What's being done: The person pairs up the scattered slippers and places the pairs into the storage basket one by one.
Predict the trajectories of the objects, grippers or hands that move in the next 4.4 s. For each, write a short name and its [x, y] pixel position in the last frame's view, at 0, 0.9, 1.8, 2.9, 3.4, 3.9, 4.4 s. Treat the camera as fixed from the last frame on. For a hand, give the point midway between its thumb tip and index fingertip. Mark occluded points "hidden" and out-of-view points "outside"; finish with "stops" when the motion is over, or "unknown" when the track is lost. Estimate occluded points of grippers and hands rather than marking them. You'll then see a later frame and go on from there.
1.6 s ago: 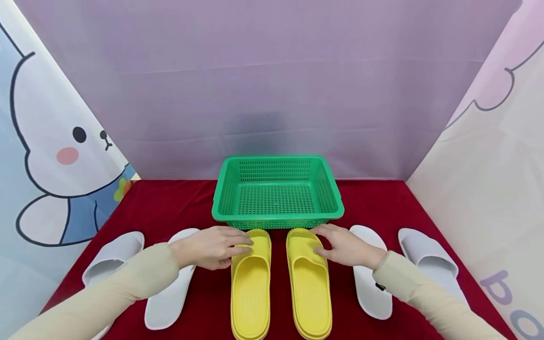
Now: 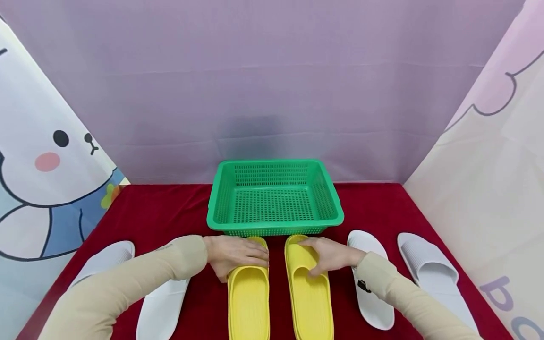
yellow slipper: [249, 291] [254, 293] [250, 287] [237, 215] [230, 209] [238, 207] [248, 207]
yellow slipper: [309, 289] [316, 292] [320, 284] [327, 229] [324, 212] [323, 200] [319, 196]
left hand: [248, 277] [245, 280] [237, 273] [221, 215] [219, 210] [227, 210] [235, 207]
right hand: [301, 259] [307, 260] [314, 250] [339, 200] [344, 188] [345, 181] [342, 181]

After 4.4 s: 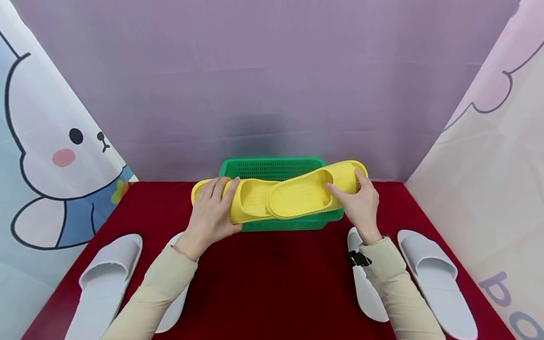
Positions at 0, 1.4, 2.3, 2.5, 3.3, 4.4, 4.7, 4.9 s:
yellow slipper: [249, 200] [258, 203] [251, 205] [248, 205] [251, 215] [253, 218] stops
yellow slipper: [318, 191] [302, 194] [292, 196] [289, 198] [290, 213] [288, 218] stops
left hand: [238, 202] [252, 205] [244, 207] [241, 208] [243, 219] [247, 221] stops
right hand: [341, 177] [319, 186] [311, 189] [310, 191] [306, 213] [297, 219] stops

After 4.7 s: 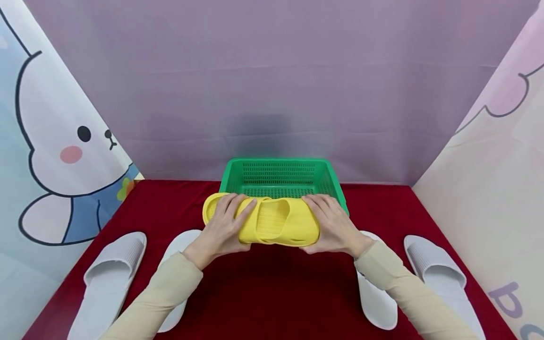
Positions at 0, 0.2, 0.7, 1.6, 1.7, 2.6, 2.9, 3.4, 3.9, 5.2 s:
yellow slipper: [258, 220] [258, 220] [257, 219] [263, 210] [270, 205] [288, 197] [288, 198] [282, 186] [277, 182] [273, 187]
yellow slipper: [291, 221] [290, 221] [290, 219] [295, 215] [299, 212] [319, 204] [320, 203] [310, 191] [301, 184] [293, 185]
left hand: [252, 223] [252, 223] [251, 223] [244, 221] [236, 216] [220, 197] stops
right hand: [300, 222] [299, 222] [298, 220] [306, 216] [310, 214] [330, 208] [329, 208] [320, 193] [310, 184] [301, 184]

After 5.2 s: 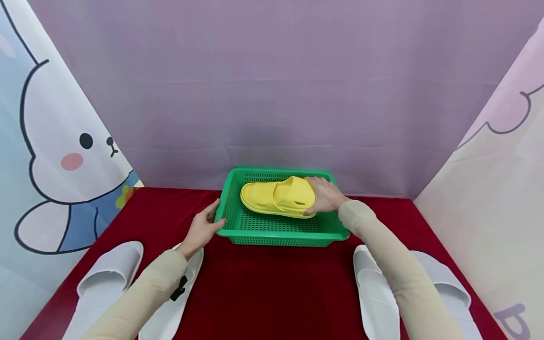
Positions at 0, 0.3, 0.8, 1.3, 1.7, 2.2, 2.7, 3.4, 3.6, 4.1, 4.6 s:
left hand: [220, 208] [221, 208] [220, 208] [221, 208] [221, 207] [210, 213] [194, 244] [174, 262] [175, 265] [181, 272] [179, 273]
right hand: [301, 195] [302, 192] [305, 192] [309, 191] [312, 194] [323, 206] [349, 235] [368, 259] [372, 265] stops

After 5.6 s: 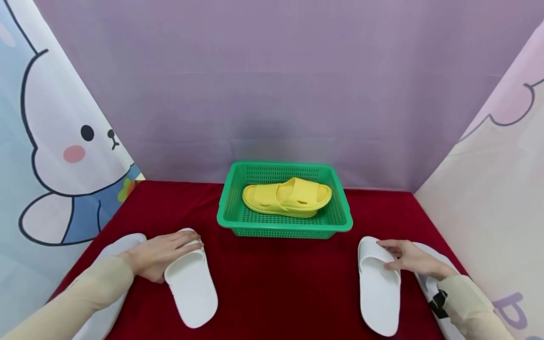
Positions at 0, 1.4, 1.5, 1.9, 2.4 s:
white slipper: [190, 277] [213, 254] [217, 247] [226, 232] [237, 218]
white slipper: [379, 283] [375, 254] [372, 249] [365, 238] [354, 227]
left hand: [184, 266] [196, 249] [200, 245] [211, 231] [221, 218]
right hand: [379, 255] [387, 227] [386, 224] [386, 215] [377, 206]

